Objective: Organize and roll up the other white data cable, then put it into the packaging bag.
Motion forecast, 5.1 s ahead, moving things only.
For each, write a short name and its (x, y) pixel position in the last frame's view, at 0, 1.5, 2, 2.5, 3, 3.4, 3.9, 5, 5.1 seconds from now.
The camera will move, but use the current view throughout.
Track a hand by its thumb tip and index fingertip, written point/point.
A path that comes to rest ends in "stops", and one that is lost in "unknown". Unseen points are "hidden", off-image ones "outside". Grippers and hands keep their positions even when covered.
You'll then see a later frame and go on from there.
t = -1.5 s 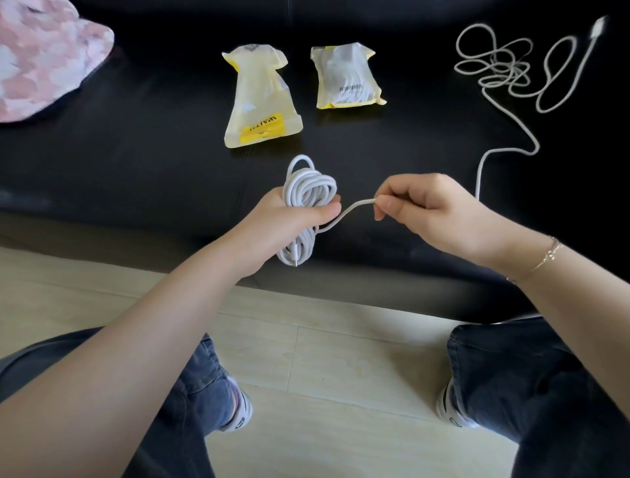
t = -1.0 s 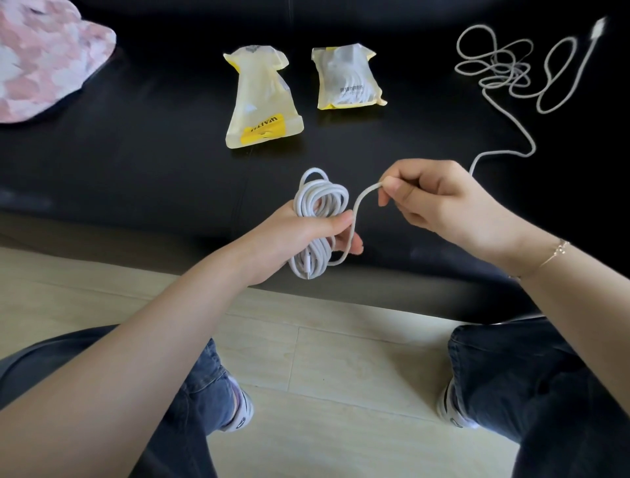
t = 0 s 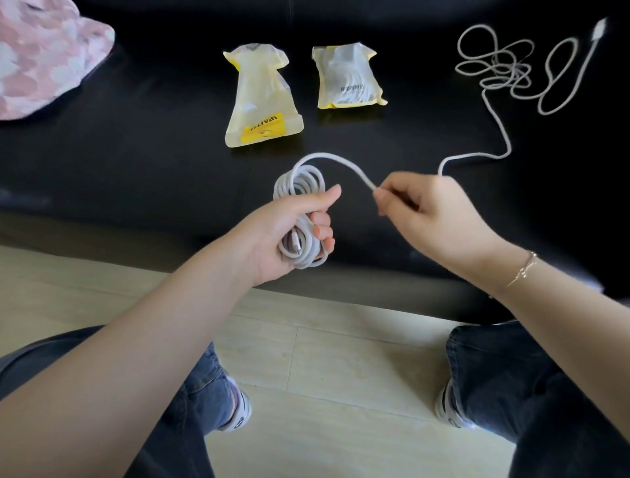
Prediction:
white data cable: (301, 219) (289, 211) (287, 208) (291, 201) (310, 208) (318, 222) (304, 221) (317, 215) (313, 211)
left hand: (343, 193)/(328, 206) (305, 172)/(300, 194) (301, 178)/(288, 192) (320, 198)/(315, 211) (341, 204)/(340, 219) (361, 243)/(339, 244) (334, 191)/(329, 211) (335, 178)/(339, 197) (328, 171)/(332, 188)
right hand: (379, 192)/(386, 212) (360, 230)/(389, 250) (352, 246)/(397, 260) (379, 208)/(378, 227) (370, 202)/(379, 225) (391, 171)/(388, 189) (391, 170)/(409, 197) (361, 226)/(386, 245) (359, 226)/(387, 248)

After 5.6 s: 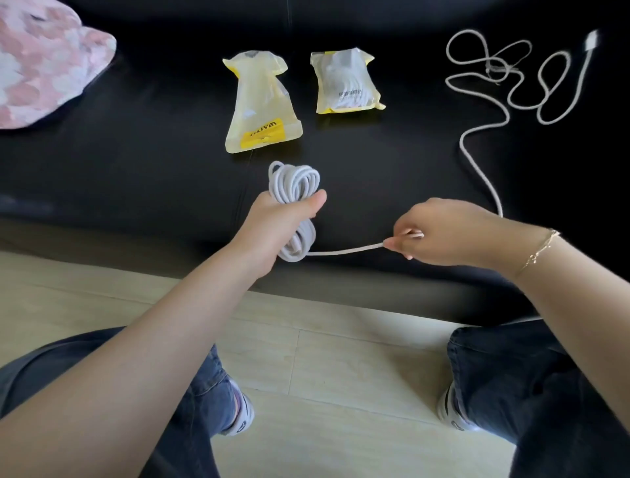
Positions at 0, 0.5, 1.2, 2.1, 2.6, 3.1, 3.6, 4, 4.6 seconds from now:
white data cable: (294, 199) (308, 207) (305, 210) (308, 220) (308, 215) (292, 213) (309, 208) (318, 211) (320, 227)
left hand: (323, 192)/(315, 200) (337, 207)/(336, 216) (339, 196)/(326, 224) (335, 183)/(339, 199) (317, 176)/(322, 193) (316, 177)/(307, 181) (339, 211)/(337, 208) (350, 210)/(353, 218) (357, 229)/(339, 249)
right hand: (383, 236)/(410, 257) (382, 193)/(380, 215) (383, 175)/(391, 199) (357, 222)/(368, 241) (356, 230)/(374, 249) (377, 243)/(400, 260) (374, 204)/(370, 225) (377, 192)/(374, 215) (372, 183)/(374, 191)

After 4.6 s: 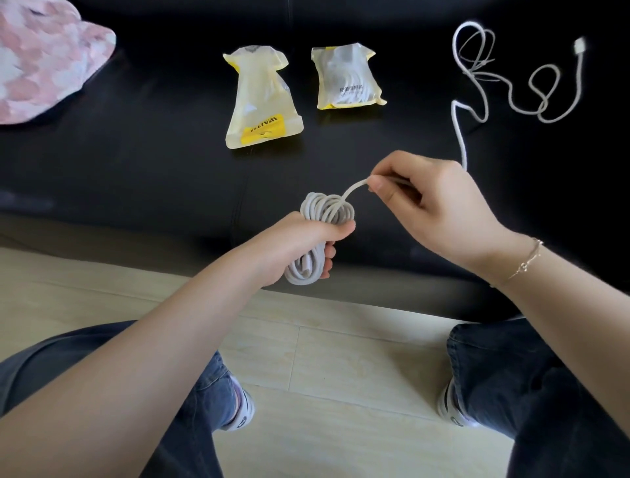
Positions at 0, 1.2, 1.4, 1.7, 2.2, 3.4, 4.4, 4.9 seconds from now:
white data cable: (321, 222) (316, 216) (308, 212) (304, 204) (288, 198) (316, 192) (304, 199) (295, 224)
left hand: (357, 224)/(339, 244) (347, 186)/(349, 201) (332, 177)/(331, 191) (314, 168)/(315, 182) (303, 163)/(299, 175) (357, 187)/(354, 198) (343, 165)/(322, 189) (309, 182)/(309, 200)
right hand: (373, 177)/(375, 186) (361, 220)/(382, 234) (363, 220)/(403, 240) (360, 234)/(378, 256) (382, 213)/(400, 227) (387, 159)/(386, 184) (428, 155)/(426, 181) (350, 201)/(356, 230)

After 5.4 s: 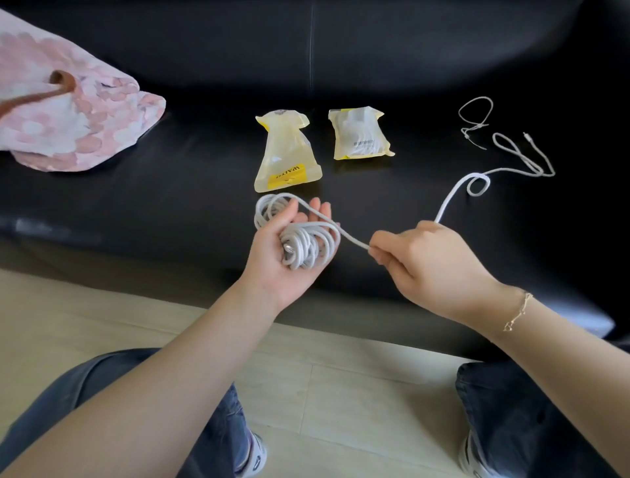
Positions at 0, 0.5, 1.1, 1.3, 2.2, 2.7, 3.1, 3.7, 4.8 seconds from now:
white data cable: (303, 235) (319, 243) (320, 240) (328, 239) (336, 274) (330, 252) (334, 252) (328, 247) (318, 252)
left hand: (302, 201)/(319, 201) (331, 209)/(326, 225) (353, 244)/(347, 241) (362, 239)/(366, 233) (371, 248)/(357, 271) (355, 222)/(365, 228) (358, 222)/(358, 232) (340, 213)/(334, 237) (347, 235)/(332, 235)
right hand: (382, 239)/(390, 258) (363, 271)/(390, 283) (394, 234)/(391, 255) (393, 219)/(389, 245) (384, 215)/(398, 234) (384, 231)/(384, 252) (366, 248)/(372, 272) (370, 264)/(375, 290) (417, 277)/(415, 295)

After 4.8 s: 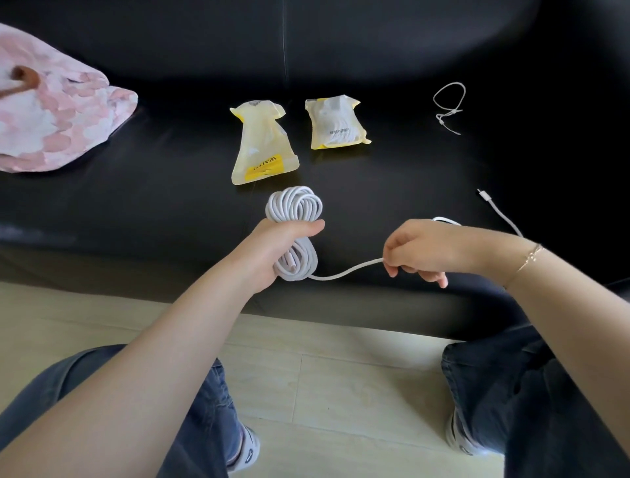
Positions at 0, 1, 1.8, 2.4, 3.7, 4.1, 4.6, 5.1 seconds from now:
white data cable: (296, 240) (318, 233) (292, 226) (292, 225) (324, 244) (338, 259) (350, 275) (338, 256)
left hand: (324, 223)/(311, 223) (354, 233)/(346, 243) (307, 192)/(301, 210) (290, 184)/(303, 205) (356, 256)/(349, 243) (366, 275)/(360, 269) (380, 290)/(369, 290) (374, 263)/(365, 266)
right hand: (394, 260)/(392, 277) (387, 198)/(385, 215) (384, 190)/(375, 207) (386, 191)/(381, 208) (384, 215)/(374, 213) (368, 246)/(365, 238) (373, 222)/(374, 225) (368, 221)/(364, 220)

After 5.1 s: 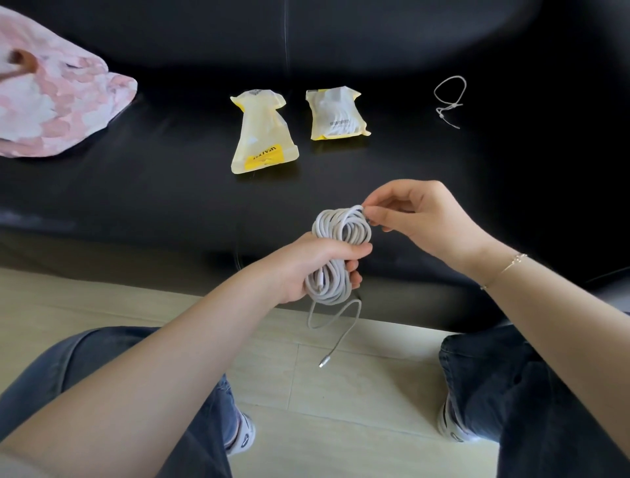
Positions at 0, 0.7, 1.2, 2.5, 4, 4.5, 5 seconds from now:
white data cable: (336, 244) (309, 220) (255, 204) (323, 237) (305, 212) (306, 216) (325, 210)
left hand: (371, 252)/(362, 255) (318, 184)/(329, 188) (258, 175)/(264, 172) (356, 252)/(345, 244) (314, 177)/(317, 184) (334, 200)/(325, 206) (329, 227)/(325, 227)
right hand: (366, 210)/(362, 209) (350, 279)/(320, 275) (362, 243)/(379, 266) (379, 219)/(402, 237) (347, 248)/(362, 270) (354, 231)/(363, 257) (398, 192)/(380, 197)

